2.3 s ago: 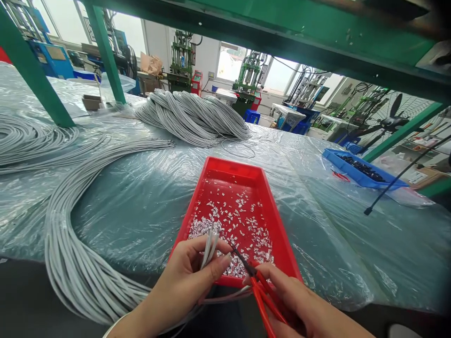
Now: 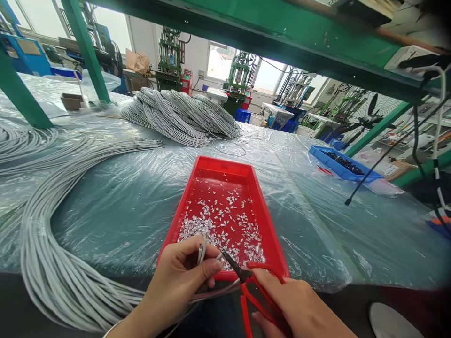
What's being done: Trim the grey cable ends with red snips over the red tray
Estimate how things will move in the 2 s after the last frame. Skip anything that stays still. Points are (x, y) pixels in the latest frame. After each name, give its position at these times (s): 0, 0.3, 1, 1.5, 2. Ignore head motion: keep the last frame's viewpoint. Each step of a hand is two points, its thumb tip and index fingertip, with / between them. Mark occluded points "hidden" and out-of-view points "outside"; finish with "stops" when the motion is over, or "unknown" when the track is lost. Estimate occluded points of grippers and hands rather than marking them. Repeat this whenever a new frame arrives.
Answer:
red-handled snips: (249, 284) (249, 289) (246, 253) (258, 247) (263, 251)
small bunch of grey cables: (202, 258) (201, 263) (222, 278) (223, 267) (215, 262)
left hand: (226, 257)/(217, 261) (220, 266)/(218, 282) (240, 282)/(238, 303) (241, 272)/(229, 281) (235, 264)/(220, 276)
right hand: (261, 312)/(243, 276) (268, 312)/(245, 287) (239, 261)/(258, 307) (240, 246)/(250, 283) (230, 261)/(239, 277)

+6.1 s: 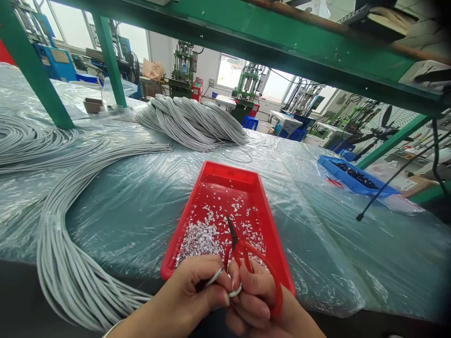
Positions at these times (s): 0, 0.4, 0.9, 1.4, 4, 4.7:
red-handled snips: (245, 256) (249, 252) (269, 242) (255, 256) (253, 282) (252, 283)
small bunch of grey cables: (221, 284) (221, 274) (205, 265) (214, 263) (205, 258) (207, 258)
left hand: (235, 290)/(226, 310) (238, 286)/(226, 291) (227, 262)/(224, 269) (230, 264)/(221, 282) (232, 250)/(228, 256) (234, 250)/(227, 255)
right hand: (243, 264)/(235, 290) (238, 255)/(248, 291) (244, 245)/(247, 240) (222, 252)/(234, 263) (257, 309)/(244, 266) (256, 319)/(243, 268)

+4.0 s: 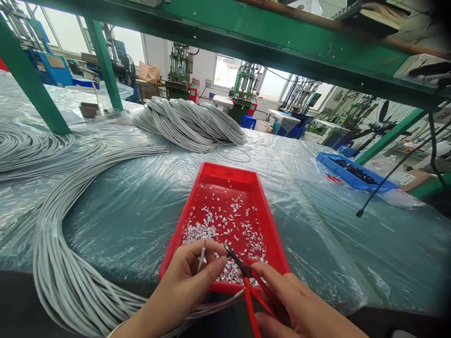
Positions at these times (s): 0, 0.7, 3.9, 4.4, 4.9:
red-handled snips: (252, 284) (251, 285) hidden hidden (242, 228)
right hand: (256, 311)/(243, 267) (255, 321)/(242, 269) unknown

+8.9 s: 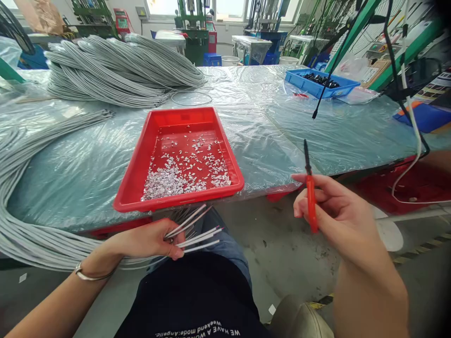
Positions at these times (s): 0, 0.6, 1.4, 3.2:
red-handled snips: (310, 191) (233, 226) (275, 230) (274, 233)
small bunch of grey cables: (189, 237) (182, 242) (188, 246) hidden
long grey cable bundle: (8, 202) (8, 202) (8, 202) outside
left hand: (185, 253)/(179, 252) (174, 269)/(169, 268) (187, 245)/(179, 247) (146, 283)/(158, 233)
right hand: (297, 198)/(290, 179) (224, 243)/(221, 216) (261, 240)/(258, 217) (264, 242)/(259, 221)

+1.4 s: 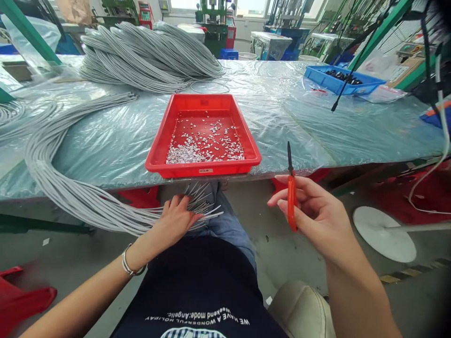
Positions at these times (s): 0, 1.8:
left hand: (200, 215)/(191, 218) (163, 242)/(174, 203)

